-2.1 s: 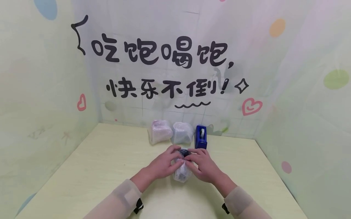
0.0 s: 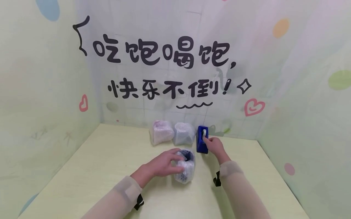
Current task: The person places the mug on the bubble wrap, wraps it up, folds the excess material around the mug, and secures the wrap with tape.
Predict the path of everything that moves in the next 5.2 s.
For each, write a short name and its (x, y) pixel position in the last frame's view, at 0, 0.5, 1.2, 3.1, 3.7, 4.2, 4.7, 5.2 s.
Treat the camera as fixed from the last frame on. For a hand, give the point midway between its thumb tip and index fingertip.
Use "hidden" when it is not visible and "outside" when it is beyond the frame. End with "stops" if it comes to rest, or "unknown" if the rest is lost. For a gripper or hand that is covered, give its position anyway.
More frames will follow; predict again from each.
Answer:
strip of clear tape: hidden hidden hidden hidden hidden (199, 151) (203, 148) (190, 147)
right hand: (202, 142) (199, 139) (199, 143) (199, 165) (196, 147) (194, 151) (199, 146) (186, 143)

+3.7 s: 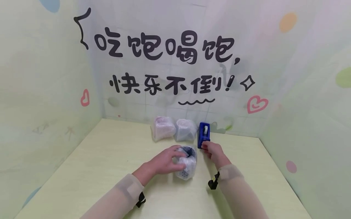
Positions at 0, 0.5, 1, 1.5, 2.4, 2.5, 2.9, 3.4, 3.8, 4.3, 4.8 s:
strip of clear tape: hidden (201, 148) (206, 145) (192, 143) (190, 143) (190, 143) (187, 142) (187, 145) (186, 148) (186, 148) hidden
right hand: (197, 144) (195, 148) (201, 143) (189, 140) (185, 137) (185, 136) (182, 139) (181, 142) (181, 143) (181, 143) (180, 148)

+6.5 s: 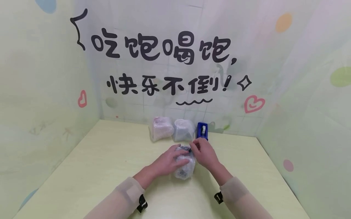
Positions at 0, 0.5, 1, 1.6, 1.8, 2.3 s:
dark mug in bubble wrap: (185, 162) (184, 162) (183, 161) (180, 159) (179, 157) (173, 143)
left hand: (183, 155) (180, 145) (178, 151) (169, 155) (167, 154) (162, 141)
right hand: (186, 146) (179, 169) (179, 171) (187, 163) (185, 159) (178, 144)

